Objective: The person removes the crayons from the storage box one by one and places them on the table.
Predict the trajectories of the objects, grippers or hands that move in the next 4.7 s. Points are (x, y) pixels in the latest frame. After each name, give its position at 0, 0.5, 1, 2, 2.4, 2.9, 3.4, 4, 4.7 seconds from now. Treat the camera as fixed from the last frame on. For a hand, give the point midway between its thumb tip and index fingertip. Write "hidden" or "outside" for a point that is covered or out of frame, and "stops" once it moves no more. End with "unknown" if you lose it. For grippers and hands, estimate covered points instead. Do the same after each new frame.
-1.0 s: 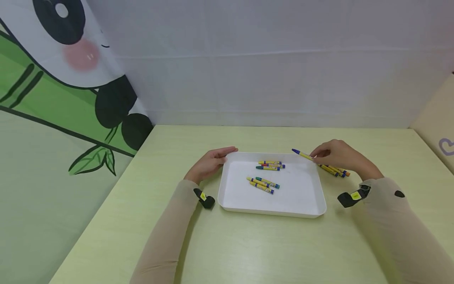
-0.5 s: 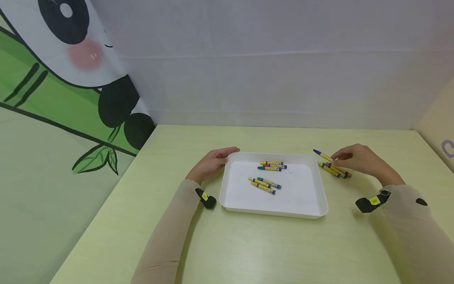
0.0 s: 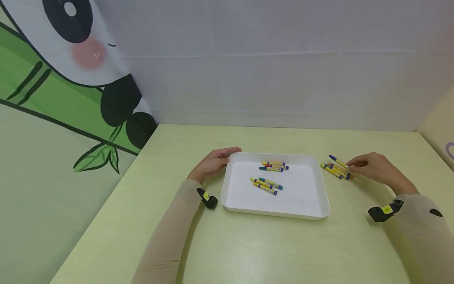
right hand: (339, 168) (343, 173) (344, 171) (335, 161) (317, 159) (290, 166) (277, 175) (273, 181) (276, 176)

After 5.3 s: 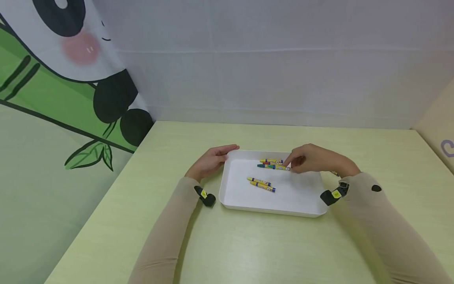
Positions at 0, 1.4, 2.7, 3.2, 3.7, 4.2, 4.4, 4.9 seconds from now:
teal green crayon: (276, 166) (333, 158) (346, 167) (346, 168) (346, 171) stops
right hand: (282, 170) (332, 161) (347, 171) (348, 170) (342, 162) (321, 152) (312, 151) (291, 153)

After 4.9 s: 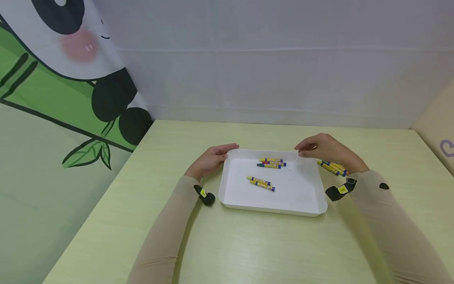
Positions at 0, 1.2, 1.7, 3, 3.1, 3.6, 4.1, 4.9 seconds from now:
dark green crayon: (269, 166) (269, 166) (266, 171) (269, 165) (270, 164) (276, 166) (294, 160) (320, 160)
right hand: (290, 152) (269, 171) (267, 173) (271, 169) (272, 169) (280, 171) (295, 165) (320, 165)

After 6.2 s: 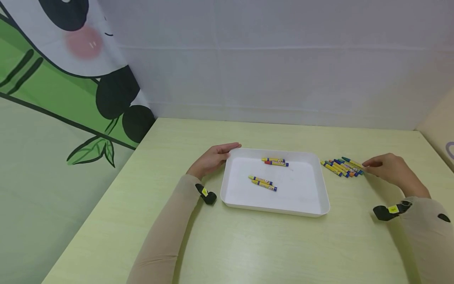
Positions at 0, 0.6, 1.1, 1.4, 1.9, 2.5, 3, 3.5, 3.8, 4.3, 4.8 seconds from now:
right hand: (357, 169) (357, 171) (355, 167) (350, 161) (333, 153) (306, 151) (289, 157) (281, 163) (279, 164) (276, 168) (277, 169)

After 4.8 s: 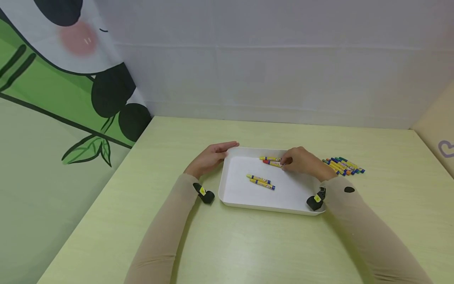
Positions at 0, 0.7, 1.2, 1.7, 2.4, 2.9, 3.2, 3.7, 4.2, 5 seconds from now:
red crayon: (274, 163) (275, 163) (278, 159) (291, 155) (313, 152) (325, 157) (328, 160) (329, 166) (330, 169) (329, 174)
right hand: (275, 167) (276, 166) (282, 163) (295, 158) (314, 158) (326, 162) (330, 166) (331, 172) (330, 176) (327, 179)

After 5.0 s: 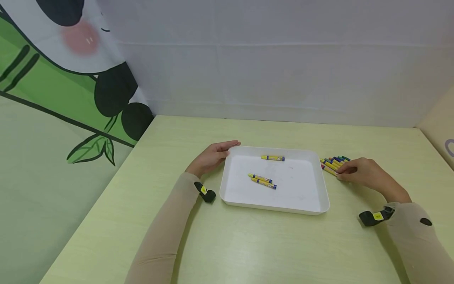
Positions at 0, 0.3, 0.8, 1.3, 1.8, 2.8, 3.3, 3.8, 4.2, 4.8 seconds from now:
right hand: (329, 176) (331, 172) (321, 161) (303, 153) (287, 153) (276, 159) (275, 162) (276, 165) (277, 165) (278, 161)

